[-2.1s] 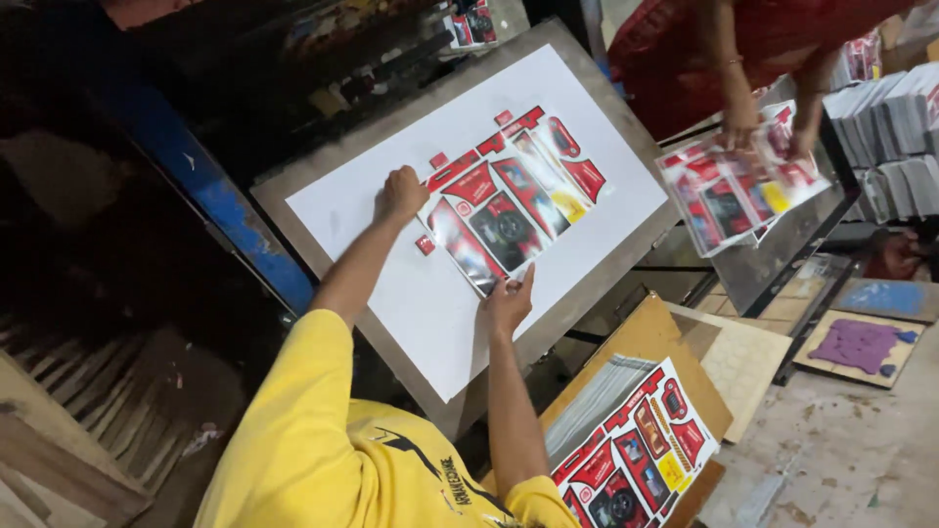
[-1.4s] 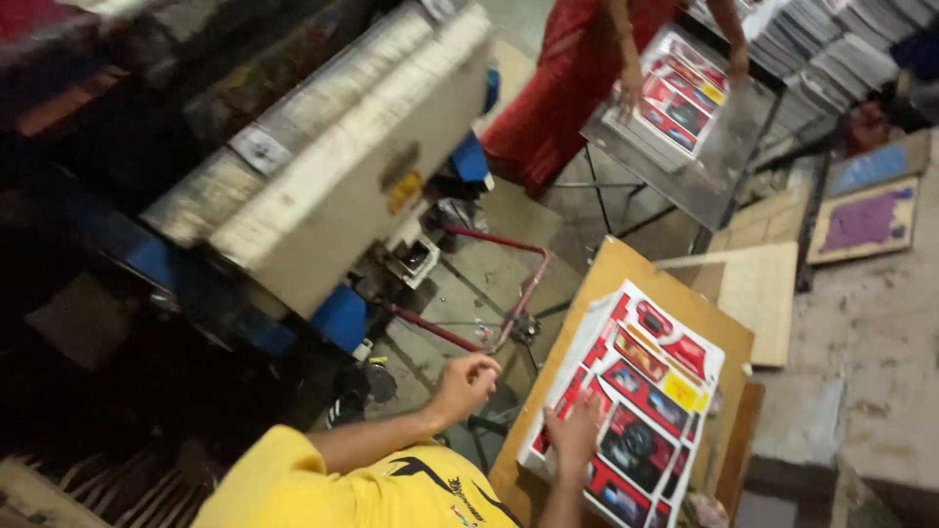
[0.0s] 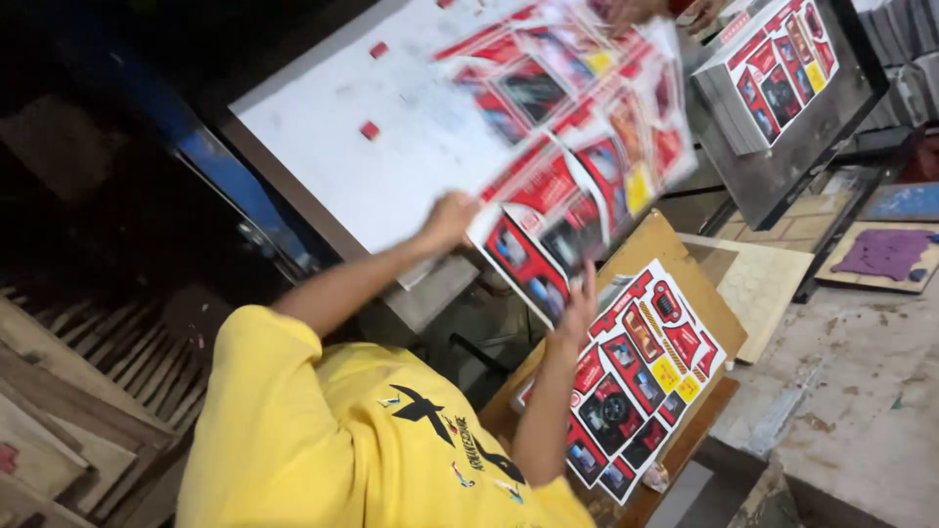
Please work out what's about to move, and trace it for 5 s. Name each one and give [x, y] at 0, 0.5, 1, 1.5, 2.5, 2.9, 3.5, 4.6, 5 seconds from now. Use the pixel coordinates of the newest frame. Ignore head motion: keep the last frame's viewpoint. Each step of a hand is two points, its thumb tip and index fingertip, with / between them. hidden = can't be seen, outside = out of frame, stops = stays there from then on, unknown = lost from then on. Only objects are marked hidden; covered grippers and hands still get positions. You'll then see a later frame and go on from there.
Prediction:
red printed sticker sheet: [584, 183] [487, 100] hidden hidden [789, 103] stops
red printed sticker sheet: [624, 374] [624, 374] [649, 421] [663, 419] [583, 144] [482, 88] hidden hidden [693, 31]
red printed sticker sheet: hidden hidden hidden hidden [631, 402] [631, 402] [631, 402] [618, 345] [554, 146]
left hand: [481, 204]/[477, 221] [380, 93]/[360, 86] [510, 317]/[512, 314] [570, 429]/[560, 389] [468, 182]/[465, 192] [386, 93]/[374, 87] [514, 320]/[519, 324] [595, 377]/[607, 369] [457, 164]/[450, 177]
right hand: [570, 282]/[586, 258] [499, 194]/[526, 173] [556, 390]/[605, 383] [580, 388]/[612, 373] [559, 266]/[576, 246] [472, 193]/[489, 177] [569, 410]/[612, 413] [595, 417]/[587, 407] [550, 247]/[561, 231]

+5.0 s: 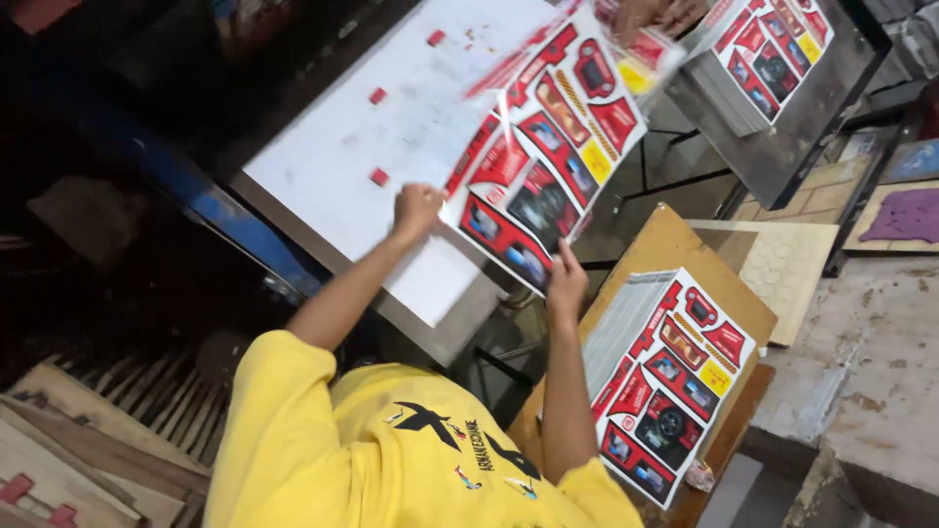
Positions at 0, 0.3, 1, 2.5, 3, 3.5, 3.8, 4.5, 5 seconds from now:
red printed sticker sheet: [543, 154] [481, 133] hidden [777, 73] stops
red printed sticker sheet: [675, 389] [675, 389] [675, 389] [557, 168] [463, 134] hidden hidden hidden [774, 70]
red printed sticker sheet: hidden hidden hidden [673, 405] [673, 405] [673, 405] [686, 406] [664, 350] [539, 144]
left hand: [447, 192]/[442, 206] [386, 132]/[375, 137] [555, 377]/[560, 374] [447, 195]/[443, 205] [362, 151]/[351, 150] [543, 385]/[544, 379] [595, 433]/[595, 437] [637, 393]/[659, 374] [432, 176]/[429, 186]
right hand: [554, 258]/[563, 240] [481, 215]/[497, 196] [598, 422]/[635, 408] [559, 260]/[572, 244] [515, 245]/[521, 221] [594, 405]/[627, 389] [613, 411]/[637, 393] [639, 418]/[627, 411] [538, 242]/[548, 222]

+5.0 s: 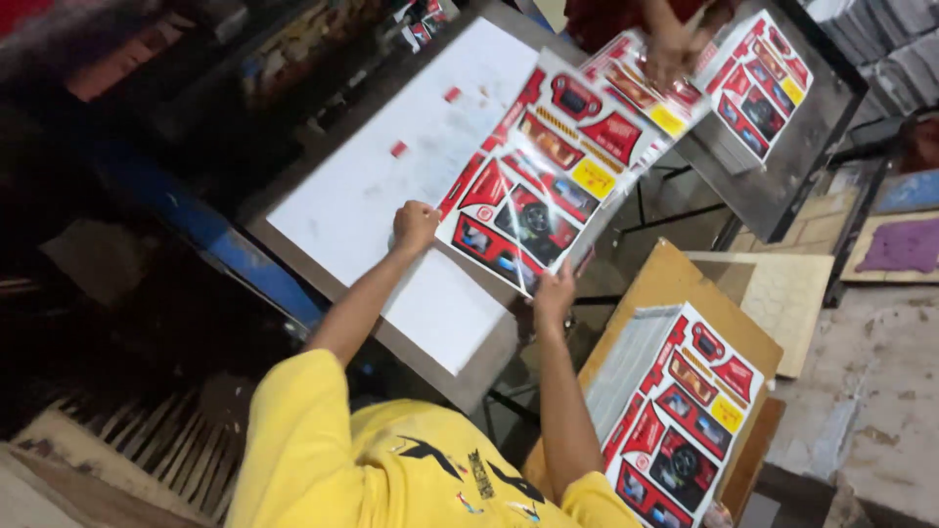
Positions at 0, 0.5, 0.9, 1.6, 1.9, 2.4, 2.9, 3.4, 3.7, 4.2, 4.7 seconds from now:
red printed sticker sheet: [543, 176] [459, 160] hidden hidden hidden [763, 109] stops
red printed sticker sheet: [682, 425] [682, 425] [682, 425] [669, 398] [665, 396] [571, 185] [474, 173] hidden hidden hidden [765, 110]
red printed sticker sheet: hidden hidden hidden hidden hidden [681, 423] [681, 423] [681, 423] [684, 431] [686, 412] [619, 250]
left hand: [441, 209]/[437, 218] [359, 171]/[349, 175] [511, 353]/[512, 347] [610, 440]/[611, 438] [632, 435]/[624, 434] [474, 247]/[468, 256] [374, 191]/[358, 188] [538, 393]/[538, 382] [590, 461]/[590, 453] [670, 446]/[662, 438] [528, 286]/[522, 293]
right hand: [546, 270]/[554, 251] [508, 264]/[520, 238] [610, 423]/[649, 413] [612, 424]/[635, 401] [667, 481]/[696, 487] [573, 300]/[592, 278] [493, 257]/[520, 229] [611, 434]/[650, 427] [609, 435]/[632, 416] [693, 486]/[714, 480] [613, 348]/[614, 325]

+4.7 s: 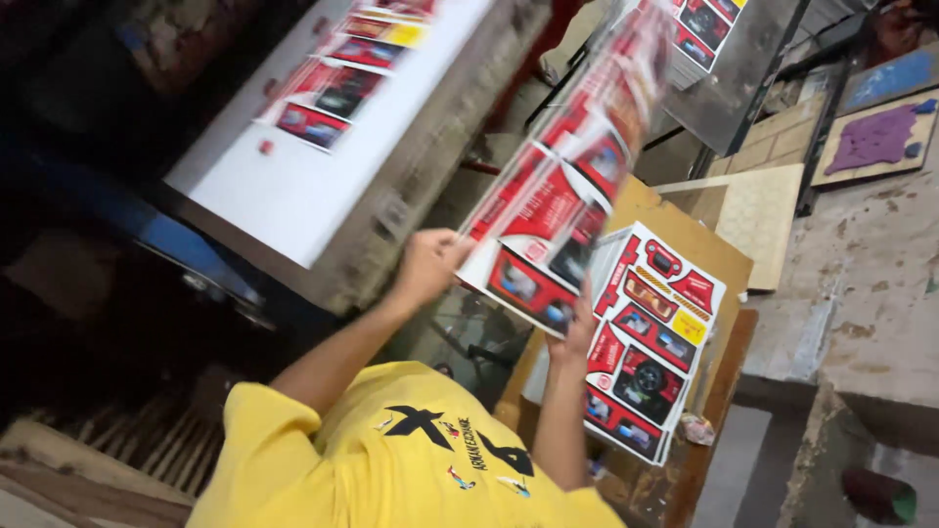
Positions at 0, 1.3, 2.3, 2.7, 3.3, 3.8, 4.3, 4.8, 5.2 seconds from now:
red printed sticker sheet: [565, 191] hidden hidden [522, 7] stops
red printed sticker sheet: [648, 345] [648, 345] [615, 270] [496, 156] [383, 113] hidden hidden hidden outside
red printed sticker sheet: hidden hidden [664, 354] [664, 354] [664, 354] [664, 354] [668, 341] [614, 279] [476, 116]
left hand: [470, 243]/[467, 251] [521, 362]/[521, 348] [580, 324]/[590, 316] [402, 191]/[399, 208] [290, 131]/[287, 123] [538, 382]/[538, 373] [606, 367]/[601, 386] [576, 311]/[586, 284] [383, 165]/[376, 180]
right hand: [576, 293]/[575, 271] [578, 373]/[612, 350] [618, 359]/[610, 349] [522, 236]/[526, 218] [486, 236]/[490, 214] [586, 371]/[626, 350] [621, 365]/[640, 345] [614, 357]/[602, 356] [490, 209]/[504, 187]

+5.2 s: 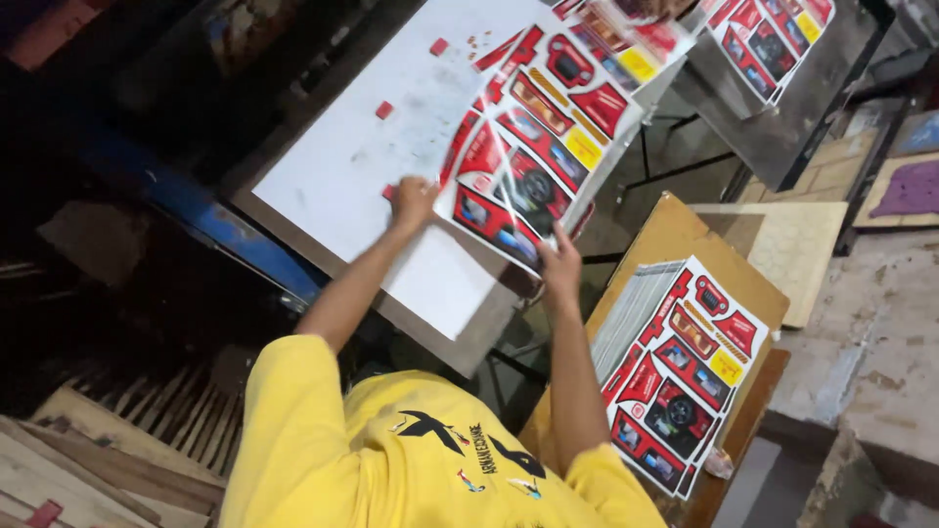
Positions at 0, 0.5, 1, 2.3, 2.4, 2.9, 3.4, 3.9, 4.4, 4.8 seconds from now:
red printed sticker sheet: [536, 147] [455, 128] hidden [789, 46] stops
red printed sticker sheet: [682, 374] [682, 374] [682, 374] [646, 193] [572, 161] [464, 141] hidden hidden hidden [790, 59]
red printed sticker sheet: hidden hidden hidden [683, 389] [683, 389] [683, 389] [683, 389] [683, 380] [681, 365] [613, 211]
left hand: [437, 185]/[428, 198] [353, 150]/[343, 153] [549, 367]/[549, 359] [516, 235]/[518, 249] [473, 201]/[471, 211] [369, 163]/[346, 165] [515, 307]/[515, 307] [613, 424]/[614, 406] [656, 405]/[646, 406] [532, 243]/[534, 254]
right hand: [540, 243]/[556, 222] [508, 247]/[516, 223] [601, 395]/[635, 375] [632, 310]/[648, 286] [593, 263]/[604, 242] [499, 232]/[512, 205] [610, 398]/[649, 387] [615, 392]/[643, 372] [683, 445]/[705, 450] [619, 316]/[633, 292]

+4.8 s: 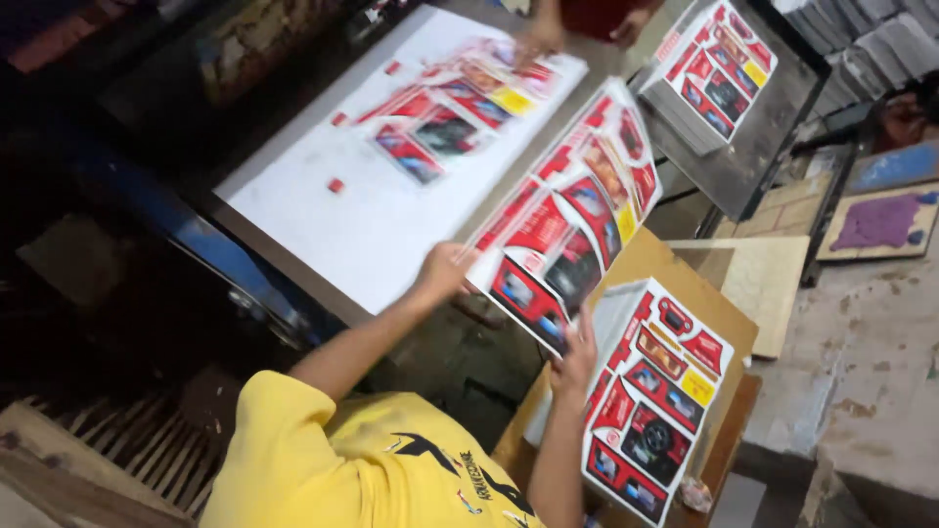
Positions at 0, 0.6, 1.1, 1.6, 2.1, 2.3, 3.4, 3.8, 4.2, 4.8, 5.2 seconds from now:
red printed sticker sheet: [565, 227] [422, 153] hidden hidden hidden [752, 114] [752, 114] [752, 114] hidden hidden hidden
red printed sticker sheet: [653, 403] [653, 403] [653, 403] [654, 402] [647, 366] [606, 279] [383, 76] stops
red printed sticker sheet: hidden hidden hidden hidden [655, 409] [655, 409] [655, 409] [655, 409] [655, 409] [625, 358] [509, 189]
left hand: [478, 252]/[482, 264] [328, 166]/[308, 166] [483, 332]/[483, 326] [575, 422]/[573, 435] [608, 399]/[610, 396] [531, 323]/[530, 324] [419, 274]/[430, 280] [539, 448]/[537, 446] [574, 446]/[575, 439] [584, 388]/[585, 388] [420, 199]/[414, 209]
right hand: [567, 327]/[582, 304] [457, 236]/[470, 216] [565, 410]/[601, 399] [585, 409]/[612, 390] [624, 446]/[620, 439] [594, 361]/[588, 344] [567, 351]/[586, 339] [598, 433]/[625, 409] [598, 426]/[628, 402] [629, 440]/[629, 425] [519, 252]/[535, 235]

